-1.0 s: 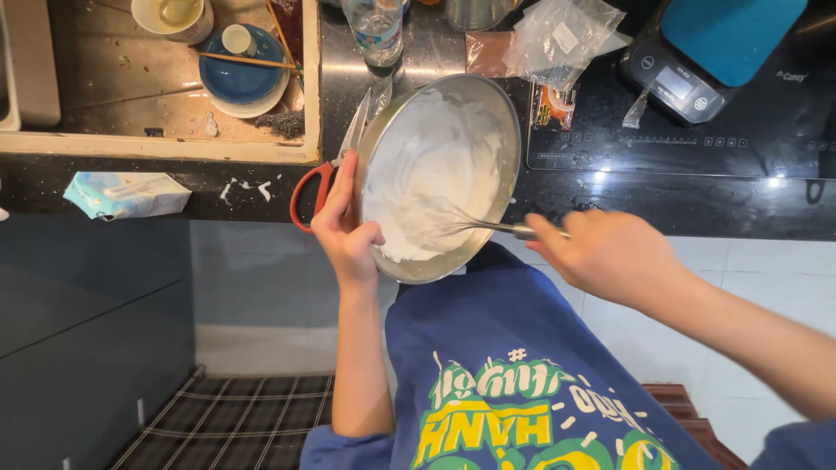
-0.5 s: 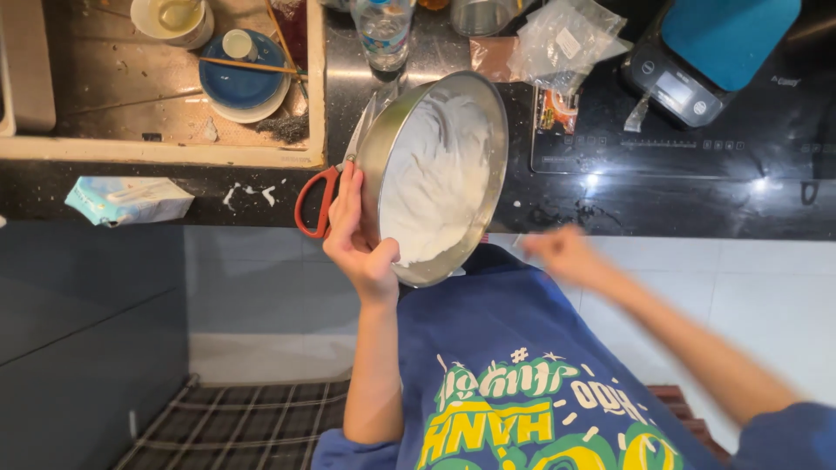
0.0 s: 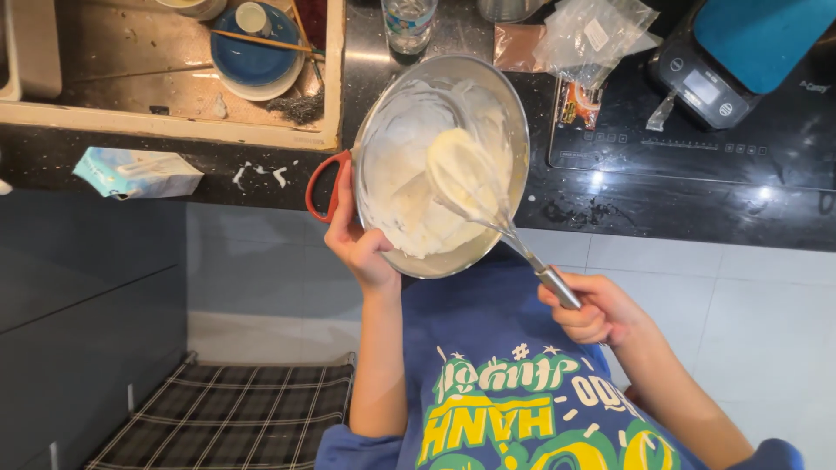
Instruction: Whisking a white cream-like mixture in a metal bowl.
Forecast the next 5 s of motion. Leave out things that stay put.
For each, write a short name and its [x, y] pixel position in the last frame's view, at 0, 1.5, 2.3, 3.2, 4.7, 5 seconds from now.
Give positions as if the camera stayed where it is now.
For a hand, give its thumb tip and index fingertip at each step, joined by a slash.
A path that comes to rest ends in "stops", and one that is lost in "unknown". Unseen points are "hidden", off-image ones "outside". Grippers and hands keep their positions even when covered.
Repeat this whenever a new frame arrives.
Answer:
metal mixing bowl: [440, 167] [439, 169] [439, 185] [459, 185] [448, 170] [458, 173]
metal balloon whisk: [502, 228] [492, 233] [459, 255] [515, 229] [488, 199] [496, 188]
left hand: [384, 235]/[351, 163] [377, 232]/[349, 157] [379, 236]/[353, 166] [387, 230]/[370, 158] [381, 228]/[358, 159] [381, 223]/[371, 160]
right hand: [556, 271]/[562, 301] [556, 272]/[541, 295] [519, 284]/[515, 264] [577, 265]/[584, 243] [536, 253]/[533, 241] [539, 243]/[536, 222]

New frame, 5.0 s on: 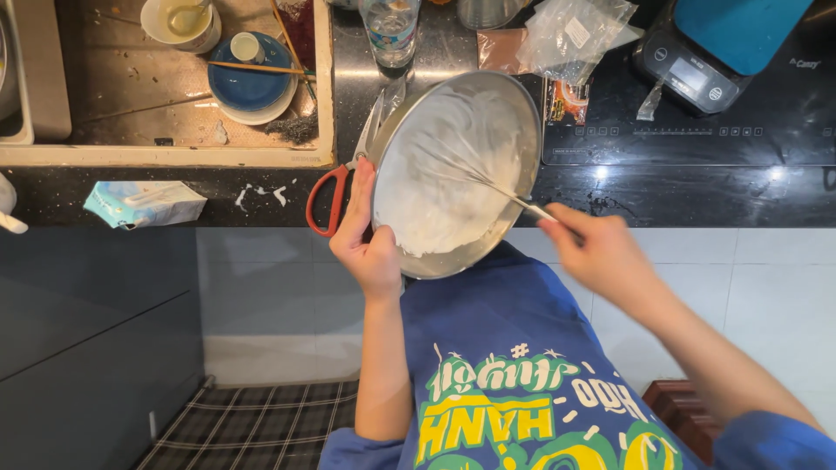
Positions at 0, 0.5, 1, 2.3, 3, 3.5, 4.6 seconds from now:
metal mixing bowl: [453, 175] [450, 176] [454, 177] [460, 191] [455, 192] [474, 194] [464, 185]
metal balloon whisk: [494, 187] [498, 220] [498, 201] [479, 262] [525, 210] [485, 121] [551, 244]
left hand: [383, 231]/[367, 170] [384, 233]/[365, 174] [381, 236]/[366, 175] [391, 239]/[384, 183] [376, 237]/[367, 179] [399, 225]/[412, 158] [395, 238]/[368, 186]
right hand: [542, 238]/[537, 216] [535, 244]/[531, 234] [532, 250]/[529, 244] [538, 283]/[536, 272] [587, 228]/[612, 239] [553, 117]/[546, 83] [622, 286]/[617, 332]

